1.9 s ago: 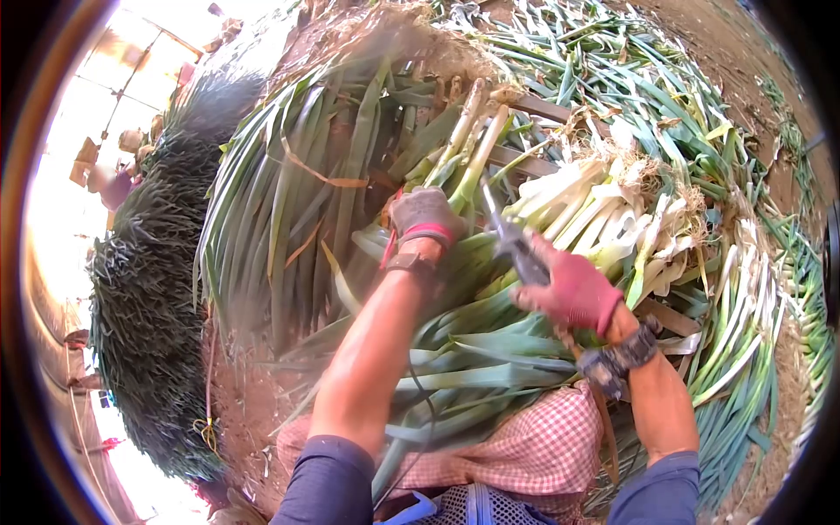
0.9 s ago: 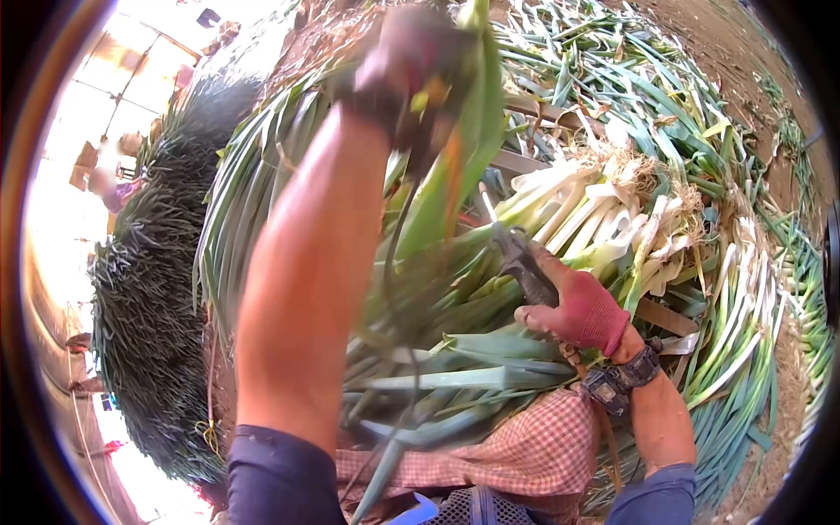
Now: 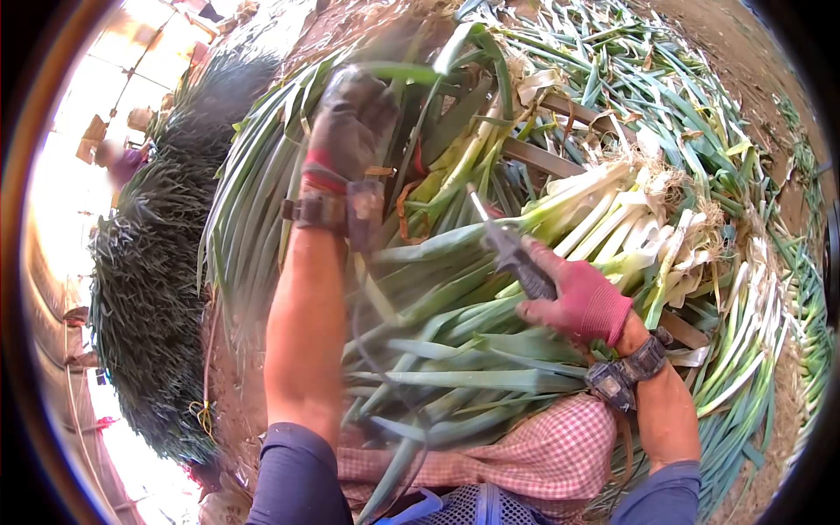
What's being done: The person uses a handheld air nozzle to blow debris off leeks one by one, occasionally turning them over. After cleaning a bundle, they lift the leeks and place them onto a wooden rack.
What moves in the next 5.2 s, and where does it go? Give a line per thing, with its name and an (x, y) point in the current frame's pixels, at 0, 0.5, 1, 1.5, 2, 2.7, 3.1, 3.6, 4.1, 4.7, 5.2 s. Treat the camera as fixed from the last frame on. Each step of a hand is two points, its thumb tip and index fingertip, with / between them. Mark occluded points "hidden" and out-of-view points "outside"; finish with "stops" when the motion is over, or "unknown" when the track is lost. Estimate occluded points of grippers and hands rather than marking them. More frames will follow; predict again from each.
air nozzle gun: (516, 259) (508, 198) (525, 174) (531, 219) (559, 249) (545, 255) (524, 276) (541, 240) (574, 243) (489, 229) (513, 150)
handful of leeks: (466, 164) (459, 176) (463, 189) (471, 224) (477, 227) (474, 210) (472, 193) (478, 213) (551, 284) hidden hidden
pair of leeks: hidden hidden hidden hidden hidden hidden hidden hidden (466, 185) (448, 183) (457, 177)
left hand: (378, 91)/(385, 84) (435, 200)/(428, 185) (456, 226)/(431, 218) (462, 256)/(439, 247) (464, 266)/(447, 253) (457, 239)/(450, 215) (449, 233)/(442, 205) (457, 241)/(456, 207) (520, 321)/(542, 282) (439, 198)/(433, 184) (459, 199)/(443, 173)
right hand: (526, 305)/(534, 237) (509, 239)/(528, 185) (525, 205)/(547, 159) (537, 267)/(551, 201) (563, 297)/(579, 234) (554, 306)/(566, 234) (541, 326)/(549, 248) (547, 286)/(565, 221) (570, 295)/(600, 228) (495, 266)/(511, 205) (515, 179)/(533, 135)

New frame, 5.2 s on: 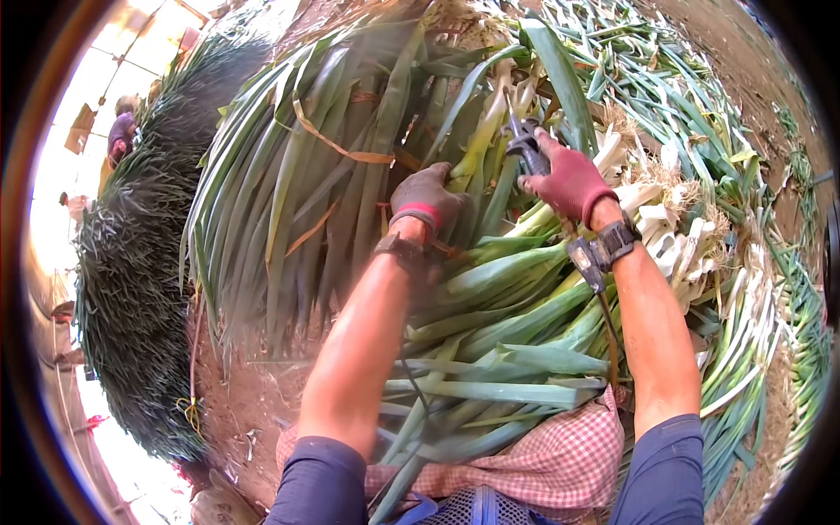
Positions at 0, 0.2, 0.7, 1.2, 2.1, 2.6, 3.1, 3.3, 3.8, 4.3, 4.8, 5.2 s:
air nozzle gun: (526, 144) (531, 179) (547, 253) (568, 201) (544, 135) (541, 163) (543, 228) (523, 234) (550, 215) (530, 208) (556, 139) (565, 141)
pair of leeks: (466, 171) (467, 174) (464, 230) (529, 251) hidden hidden hidden hidden hidden hidden hidden hidden
single leek: hidden hidden hidden (500, 156) (504, 149) (506, 189) hidden hidden hidden hidden hidden hidden
leek with bushy roots: hidden hidden hidden hidden hidden hidden hidden (431, 113) (460, 182) (475, 131) (488, 156) (494, 168)
left hand: (466, 195)/(447, 165) (464, 204)/(447, 174) (452, 259)/(437, 242) (513, 281)/(510, 260) (508, 176)/(487, 164) (507, 215)/(488, 202) (445, 151)/(423, 129) (423, 147)/(415, 133) (444, 224)/(438, 217) (472, 139)/(444, 130) (487, 180)/(474, 159) (491, 188)/(477, 166)
right hand: (528, 176)/(547, 130) (534, 220)/(551, 165) (552, 310)/(571, 226) (568, 243)/(588, 185) (544, 166)/(562, 125) (544, 199)/(560, 152) (547, 281)/(562, 209) (530, 283)/(543, 212) (547, 259)/(572, 197) (531, 245)/(550, 187) (552, 169)/(574, 130) (559, 172)/(582, 133)

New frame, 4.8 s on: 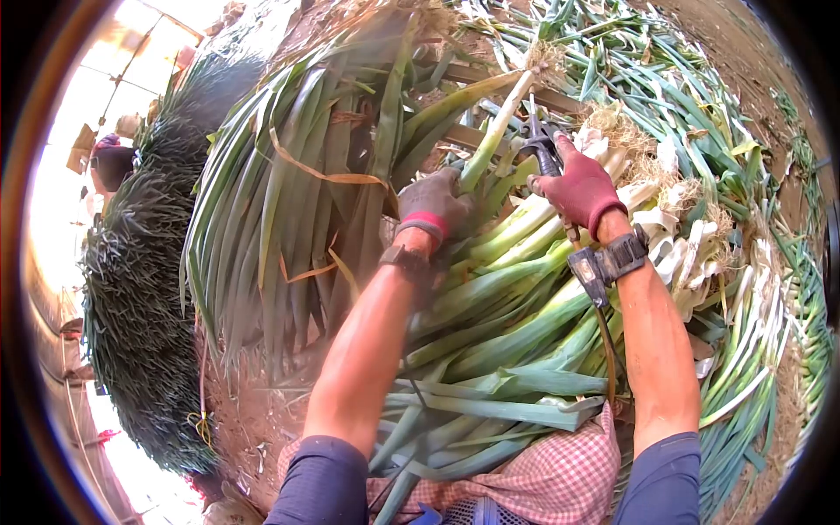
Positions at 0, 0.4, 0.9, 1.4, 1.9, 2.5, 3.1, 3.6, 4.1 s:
air nozzle gun: (542, 148) (551, 150) (565, 219) (503, 200) (558, 200) (682, 428) hidden hidden hidden
bundle of cleaned leeks: (541, 276) (541, 276) (541, 276) (541, 276) (541, 276) (541, 276) (541, 276) (541, 276) (546, 317)
leek with bushy roots: (472, 171) (479, 182) (489, 212) (480, 232) (484, 227) hidden hidden hidden hidden
left hand: (472, 196)/(458, 174) (475, 205)/(461, 182) (479, 238)/(470, 218) (473, 250)/(465, 229) (469, 251)/(464, 228) (447, 269)/(417, 225) (386, 321)/(370, 280) (396, 332)/(381, 290) (474, 238)/(462, 215)
right hand: (538, 181)/(561, 136) (546, 184)/(570, 139) (560, 264)/(589, 199) (494, 250)/(520, 184) (545, 239)/(581, 187) (647, 469)/(694, 429) (570, 496)/(591, 472) (719, 421)/(712, 411) (626, 326)/(630, 338)

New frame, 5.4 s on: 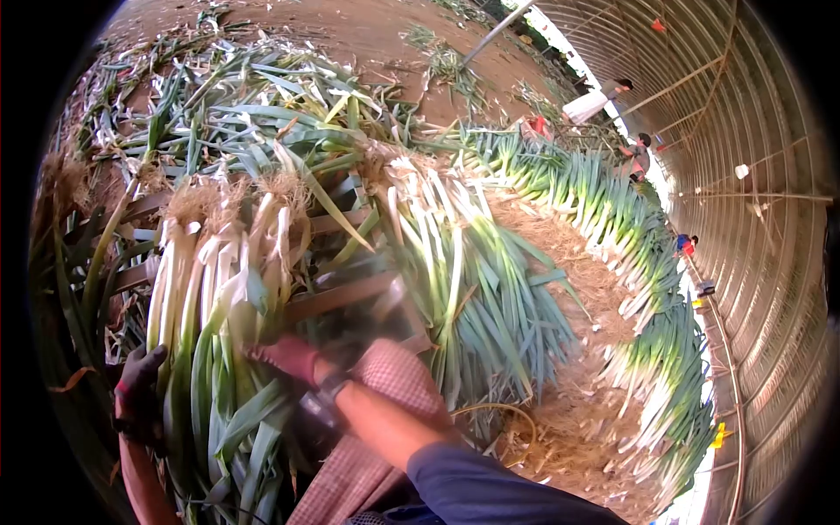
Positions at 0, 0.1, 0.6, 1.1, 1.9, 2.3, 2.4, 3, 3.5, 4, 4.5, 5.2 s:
bundle of cleaned leeks: (213, 341) (209, 344) (223, 350) (258, 223) (598, 208) (464, 288) stops
left hand: (162, 347)/(168, 338) (156, 344)/(162, 342) (187, 380)/(193, 368) (260, 473)/(169, 215) (646, 254)/(626, 242) (270, 401)/(260, 366) (159, 478)/(154, 452) outside outside outside outside outside
right hand: (245, 346)/(262, 345) (246, 346)/(254, 345) (248, 352)/(244, 355) (496, 242)/(447, 206) (700, 234)/(674, 220) (490, 344)/(503, 313) (479, 374)/(490, 348) (435, 449)/(425, 446) (447, 427)/(443, 418) (411, 440)/(413, 435) (434, 455)/(435, 452) (400, 492)/(410, 489)

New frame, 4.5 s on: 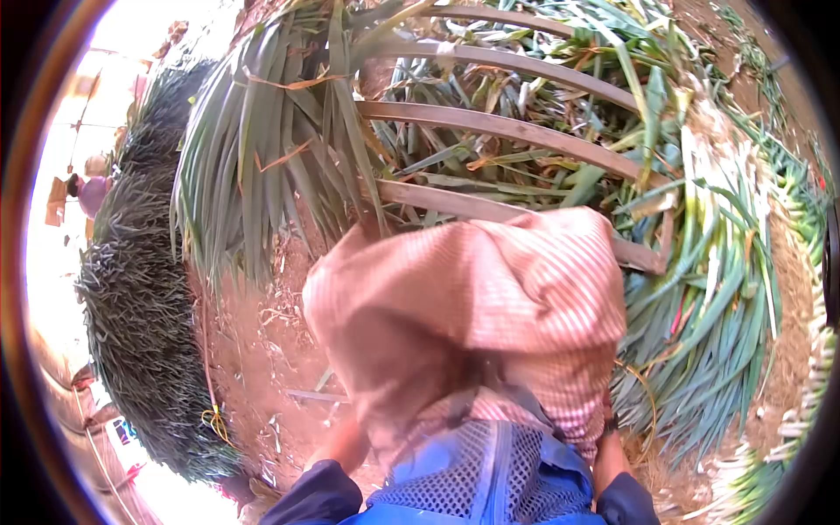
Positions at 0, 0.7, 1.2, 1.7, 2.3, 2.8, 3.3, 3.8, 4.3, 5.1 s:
air nozzle gun: hidden hidden (612, 344) (243, 244) (383, 176) (402, 156) (398, 162) (376, 120) (368, 63) (462, 103)
thin leek: hidden hidden (347, 55) (347, 55) (347, 55) (355, 71) (354, 114) (364, 113) (365, 107) (429, 104)
left hand: (366, 414)/(376, 421) (311, 351)/(316, 359) (214, 291)/(221, 288) (231, 248)/(252, 230) (320, 53)/(309, 51) (359, 92)/(363, 75) (363, 131)/(363, 123) (373, 128)/(373, 114) (374, 132)/(369, 118) (368, 63)/(365, 56)
right hand: (579, 376)/(579, 377) (517, 382)/(524, 389) (610, 355)/(607, 362) (258, 289)/(287, 267) (372, 226)/(412, 173) (408, 197)/(430, 147) (407, 203)/(416, 147) (389, 149)/(392, 102) (375, 80)/(385, 46) (457, 131)/(482, 88)

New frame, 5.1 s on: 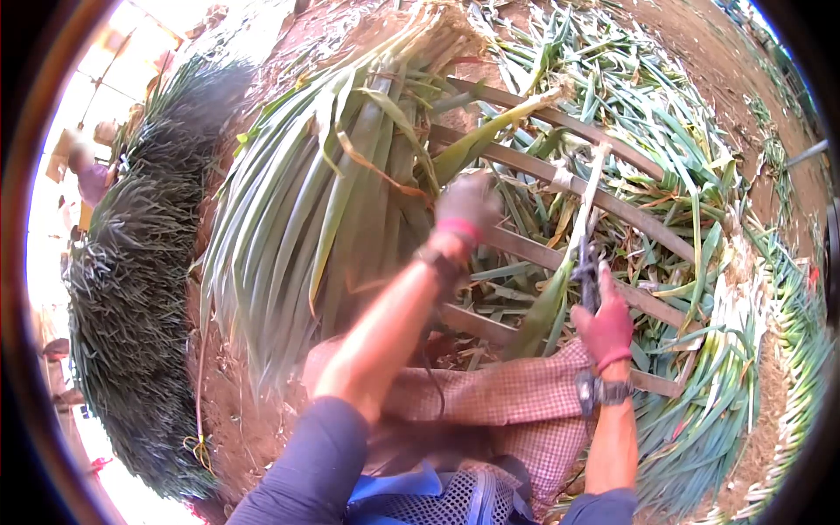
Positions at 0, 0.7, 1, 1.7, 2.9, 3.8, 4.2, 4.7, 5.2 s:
air nozzle gun: (587, 273) (579, 313) (602, 339) (538, 286) (547, 355) (515, 321) (484, 337) (559, 328) (529, 285)
thick leek: (459, 154) (574, 164) (647, 178) (502, 259) (506, 269) (530, 289) stops
bunch of unpeeled leeks: hidden hidden hidden hidden hidden (310, 159) (351, 187) (413, 258) (418, 222)
left hand: (501, 192)/(491, 174) (583, 181)/(564, 159) (678, 170)/(626, 166) (509, 254)/(500, 254) (510, 280)/(494, 247) (318, 216)/(256, 176) (369, 259)/(338, 237) (441, 379)/(405, 327) (507, 231)/(500, 219)
right hand: (579, 306)/(605, 261) (565, 341)/(599, 295) (582, 362)/(620, 317) (541, 324)/(557, 270) (553, 390)/(569, 332) (510, 360)/(536, 299) (484, 376)/(503, 309) (548, 368)/(580, 306) (534, 320)/(546, 261)

